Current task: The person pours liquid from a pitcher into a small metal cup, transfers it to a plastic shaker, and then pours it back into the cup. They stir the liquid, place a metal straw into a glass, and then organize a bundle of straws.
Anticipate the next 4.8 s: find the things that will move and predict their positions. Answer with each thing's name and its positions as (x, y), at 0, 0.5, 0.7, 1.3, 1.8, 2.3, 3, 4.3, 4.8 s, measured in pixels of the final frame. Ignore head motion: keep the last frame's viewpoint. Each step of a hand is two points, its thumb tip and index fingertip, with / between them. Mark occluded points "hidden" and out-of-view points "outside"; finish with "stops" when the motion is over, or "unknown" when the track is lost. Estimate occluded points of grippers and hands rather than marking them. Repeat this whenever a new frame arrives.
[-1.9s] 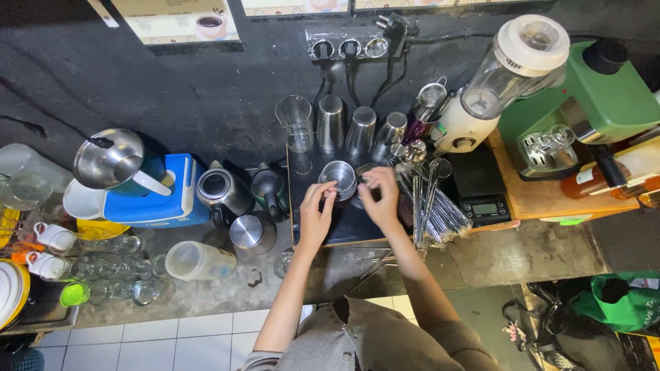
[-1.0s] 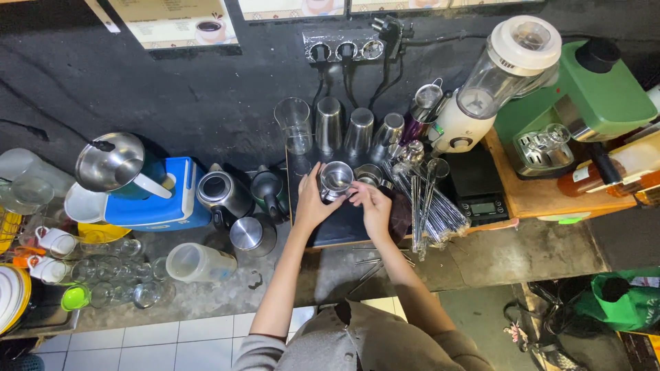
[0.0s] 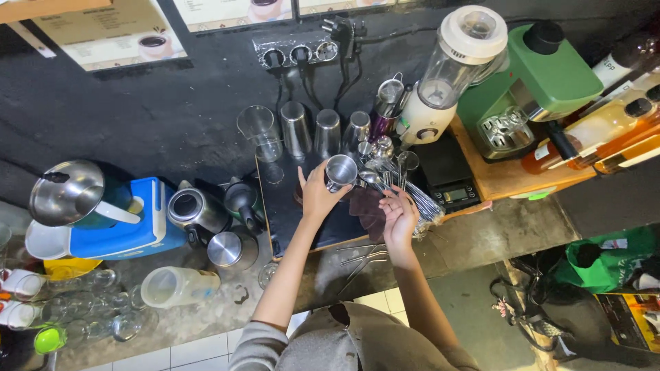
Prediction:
small glass of brown coffee: (300, 193) (306, 191) (309, 190) (288, 200) stops
metal spoon: (375, 183) (374, 186) (361, 190) (320, 196) (286, 201) stops
left hand: (350, 187)/(329, 160) (347, 195)/(322, 164) (326, 199)/(297, 176) (306, 208)/(282, 186) stops
right hand: (403, 194)/(394, 186) (401, 194)/(394, 191) (377, 191)/(370, 191) (297, 195)/(303, 196) (286, 192)/(287, 194) (287, 195)/(290, 195) (287, 190)/(293, 190) stops

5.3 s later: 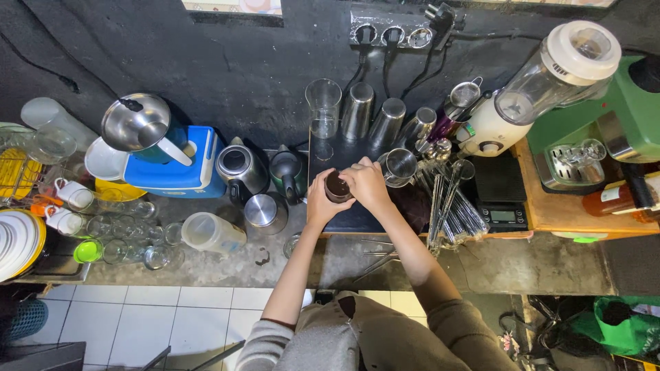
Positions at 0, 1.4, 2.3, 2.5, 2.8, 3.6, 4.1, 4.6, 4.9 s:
small glass of brown coffee: (337, 185) (351, 190) (356, 191) (356, 191) (356, 192) (330, 154) (325, 138) stops
metal spoon: (340, 181) (360, 199) (417, 179) (408, 176) (399, 165) stops
left hand: (354, 200)/(332, 170) (365, 204)/(344, 174) (370, 205)/(349, 174) (370, 205)/(349, 174) (369, 207)/(349, 175) (343, 165)/(320, 137) (339, 147)/(314, 124) (339, 149)/(302, 123) (350, 166)/(340, 156)
right hand: (343, 178)/(343, 177) (371, 203)/(372, 199) (438, 185)/(434, 188) (430, 183)/(428, 184) (390, 200)/(399, 199) (324, 169)/(341, 143) (321, 153)/(336, 126) (332, 171)/(344, 146) (376, 197)/(380, 189)

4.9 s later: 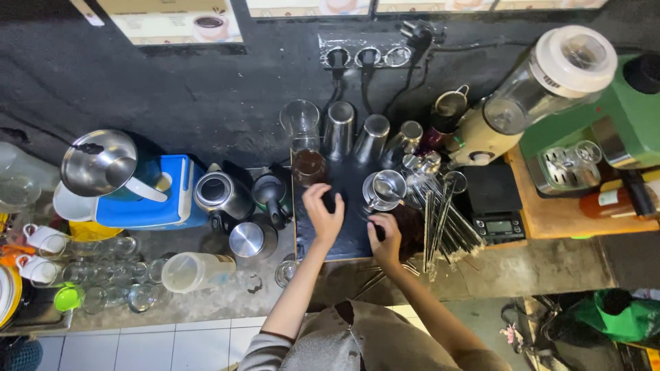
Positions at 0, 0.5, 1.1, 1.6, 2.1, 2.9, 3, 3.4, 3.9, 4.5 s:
small metal coffee filter cup: (386, 189) (374, 184) (347, 161) (345, 157) stops
small steel pitcher: (373, 204) (363, 201) (341, 180) (342, 176) hidden hidden hidden hidden hidden (346, 176)
tall clear glass: (301, 124) (301, 124) (301, 124) (301, 124) (301, 124) (303, 123) (303, 123) (299, 119) (308, 172) (363, 209)
left hand: (338, 195)/(326, 186) (363, 211)/(353, 188) (346, 199)/(329, 171) (346, 202)/(333, 174) (318, 188)/(315, 182) (290, 124)/(275, 111) (288, 125)/(277, 112) (294, 126)/(271, 99) (323, 205)/(289, 158) (376, 235)/(354, 190)
right hand: (367, 222)/(371, 214) (368, 206)/(381, 193) (346, 182)/(355, 169) (344, 183)/(354, 169) (327, 196)/(331, 189) (316, 137)/(310, 126) (316, 136)/(310, 127) (310, 133)/(309, 128) (333, 195)/(333, 191) (386, 234)/(385, 223)

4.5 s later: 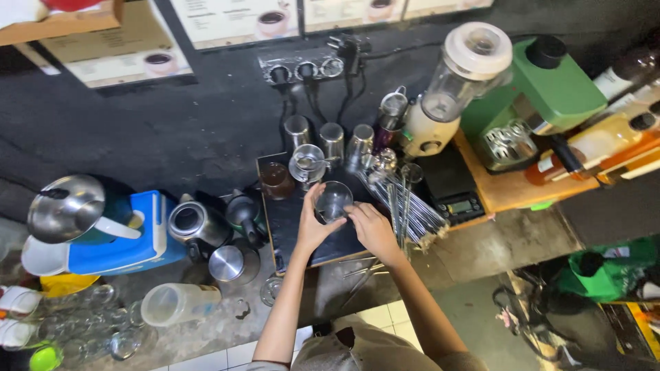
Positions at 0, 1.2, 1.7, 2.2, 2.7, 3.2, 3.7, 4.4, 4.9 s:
wrapped metal straw: hidden hidden (393, 189) (391, 200) (371, 185) (341, 180) (350, 192) stops
wrapped metal straw: hidden hidden hidden hidden hidden hidden hidden (403, 208) (397, 194)
bundle of wrapped straws: (407, 208) (411, 196) (430, 199) stops
left hand: (345, 221)/(318, 184) (358, 214)/(321, 182) (397, 199)/(395, 184) (395, 188)/(388, 173) (339, 197)/(336, 193) (346, 202)/(342, 194) (381, 208)/(381, 201) (400, 221)/(398, 204) (400, 193)/(398, 183)
right hand: (352, 217)/(350, 207) (390, 190)/(392, 187) (411, 180)/(401, 183) (398, 210)/(394, 215) (414, 173)/(419, 168) (344, 182)/(345, 180) (388, 194)/(393, 187) (412, 210)/(415, 211) (405, 207)/(402, 205)

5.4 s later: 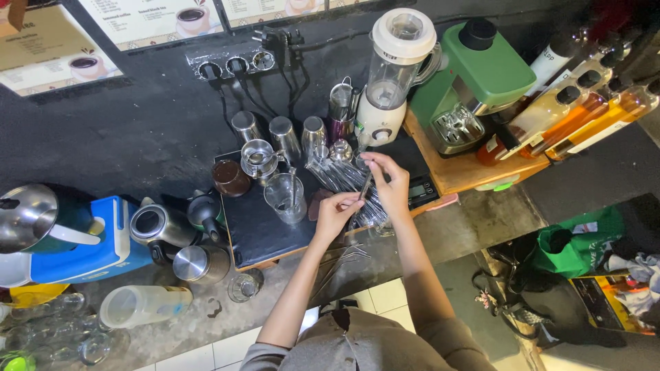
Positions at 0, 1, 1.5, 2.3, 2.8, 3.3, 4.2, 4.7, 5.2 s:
wrapped metal straw: (366, 185) (319, 192) (317, 197) (282, 182) (294, 184) (294, 184) (294, 184) hidden hidden
wrapped metal straw: hidden hidden hidden hidden hidden hidden (350, 203) (318, 190) (289, 194)
left hand: (361, 204)/(361, 195) (311, 191)/(306, 186) (272, 195)/(269, 186) (282, 211)/(274, 198) (304, 210)/(307, 204) (346, 219)/(346, 206) (348, 218)/(345, 202) (309, 195)/(294, 176) (271, 204)/(267, 199)
right hand: (370, 161)/(367, 153) (338, 214)/(336, 206) (353, 207)/(352, 201) (281, 185)/(280, 181) (300, 173)/(301, 160) (355, 209)/(358, 210) (354, 203)/(357, 200) (329, 205)/(328, 199) (286, 204)/(282, 194)

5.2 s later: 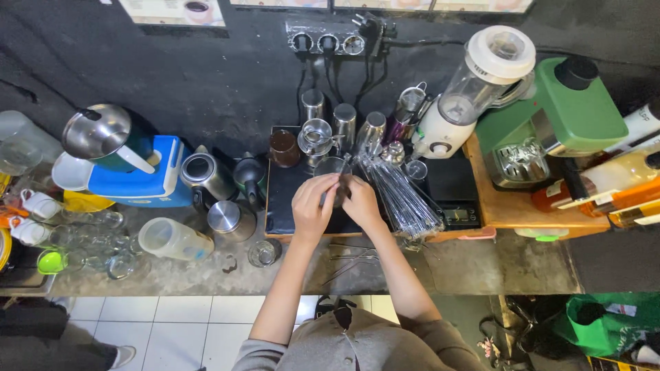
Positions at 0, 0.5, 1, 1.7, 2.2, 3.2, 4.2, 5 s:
wrapped metal straw: hidden hidden hidden (409, 209) (390, 190) (338, 174) (327, 173) (327, 173)
left hand: (335, 184)/(334, 178) (344, 182)/(341, 172) (399, 214)/(403, 201) (410, 221)/(409, 198) (392, 181)/(385, 161) (330, 188)/(325, 182) (386, 219)/(386, 209) (389, 218)/(393, 207)
right hand: (340, 189)/(340, 178) (352, 186)/(354, 179) (416, 210)/(418, 204) (418, 211)/(423, 208) (397, 210)/(403, 206) (341, 160)/(343, 155) (391, 221)/(395, 214) (396, 212)/(402, 208)

